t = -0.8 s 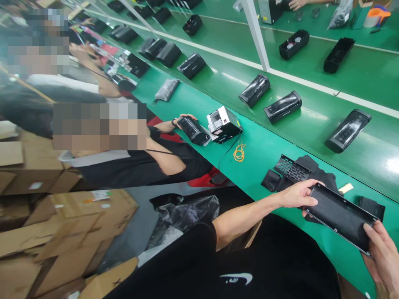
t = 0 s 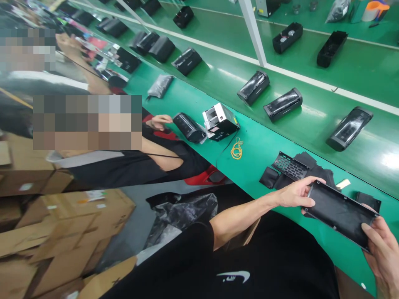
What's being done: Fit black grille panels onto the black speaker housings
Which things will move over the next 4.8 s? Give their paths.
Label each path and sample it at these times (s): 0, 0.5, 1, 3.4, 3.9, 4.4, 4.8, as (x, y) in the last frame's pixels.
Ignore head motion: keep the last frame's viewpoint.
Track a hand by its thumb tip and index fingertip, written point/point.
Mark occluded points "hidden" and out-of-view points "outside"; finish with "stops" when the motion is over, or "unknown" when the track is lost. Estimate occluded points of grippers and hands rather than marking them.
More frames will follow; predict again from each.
black curved grille panel: (340, 213) (339, 210) (339, 211) (319, 151) hidden hidden hidden
black speaker housing: (349, 129) (349, 129) (349, 129) hidden (327, 170) (333, 178) (356, 193)
left hand: (318, 208)/(326, 184) (313, 203)/(325, 183) (313, 204)/(324, 184) (303, 139)/(330, 142) unknown
right hand: (361, 220)/(362, 211) (361, 217)/(371, 215) (362, 218)/(370, 214) unknown

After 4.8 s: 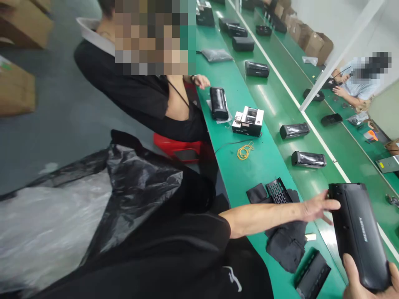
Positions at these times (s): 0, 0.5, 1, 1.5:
black speaker housing: (358, 239) (357, 240) (358, 235) (361, 248)
left hand: (342, 208)/(341, 188) (337, 220)/(350, 200) (328, 218)/(337, 196) (313, 212)/(321, 220)
right hand: (334, 256)/(386, 259) (348, 267)/(372, 259) (346, 267)/(363, 257) (346, 265)/(371, 259)

